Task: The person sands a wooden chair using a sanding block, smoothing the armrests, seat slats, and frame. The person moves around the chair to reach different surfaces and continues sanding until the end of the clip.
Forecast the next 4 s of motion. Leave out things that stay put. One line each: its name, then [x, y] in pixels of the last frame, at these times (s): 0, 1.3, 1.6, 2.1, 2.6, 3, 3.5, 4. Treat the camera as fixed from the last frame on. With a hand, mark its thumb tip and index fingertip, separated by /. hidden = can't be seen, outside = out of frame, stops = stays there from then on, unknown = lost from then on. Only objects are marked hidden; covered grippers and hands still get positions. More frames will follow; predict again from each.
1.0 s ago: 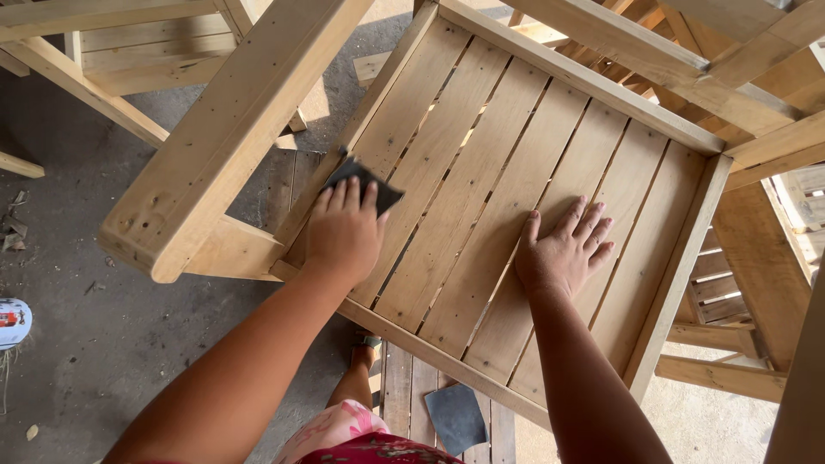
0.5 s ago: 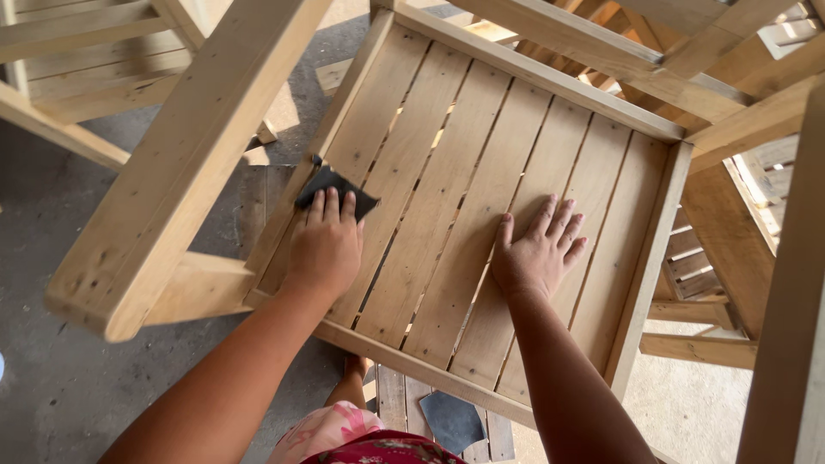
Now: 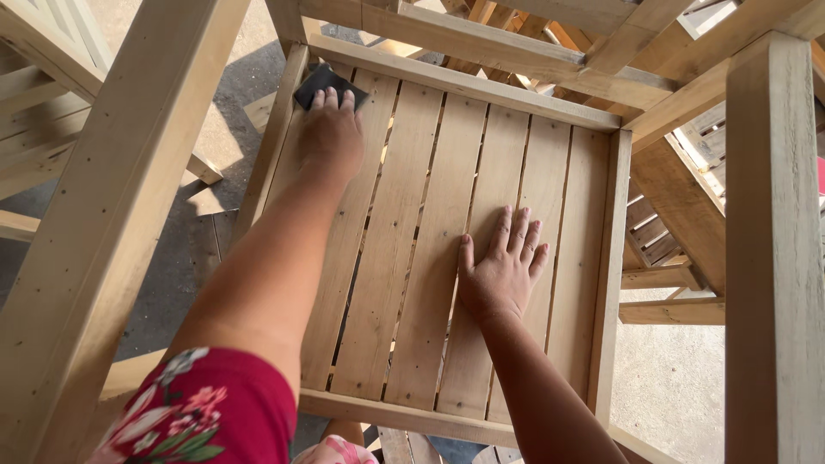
black sanding block: [330, 90] [401, 267] [456, 116] [434, 284] [503, 153] [526, 249] [557, 265] [585, 155]
left hand: [366, 106]/[350, 82] [406, 301]/[408, 265] [469, 145]/[463, 121] [431, 318]/[441, 287] [505, 187]/[510, 160] [502, 277]/[524, 258] [519, 297]/[553, 271] [574, 186]/[584, 167]
right hand: [468, 237]/[514, 206] [467, 234]/[506, 205] [471, 241]/[506, 210] [498, 253]/[512, 219] [523, 278]/[544, 247] [544, 282]/[572, 254] [569, 298]/[609, 272] [596, 313]/[623, 287]

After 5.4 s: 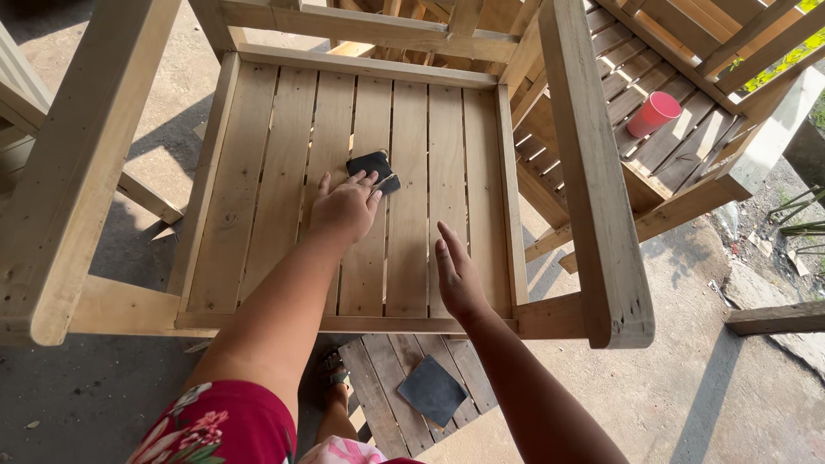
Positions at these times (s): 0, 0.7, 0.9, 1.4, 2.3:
black sanding block: [373, 174] [279, 200] [275, 185] [280, 217] [270, 212]
left hand: [380, 190]/[377, 171] [337, 238]/[319, 202] [333, 217]/[316, 179] [331, 248]/[323, 212] [361, 197]/[334, 130]
right hand: [440, 243]/[441, 223] [399, 262]/[419, 228] [399, 260]/[421, 226] [399, 247]/[427, 207] [420, 197]/[467, 150]

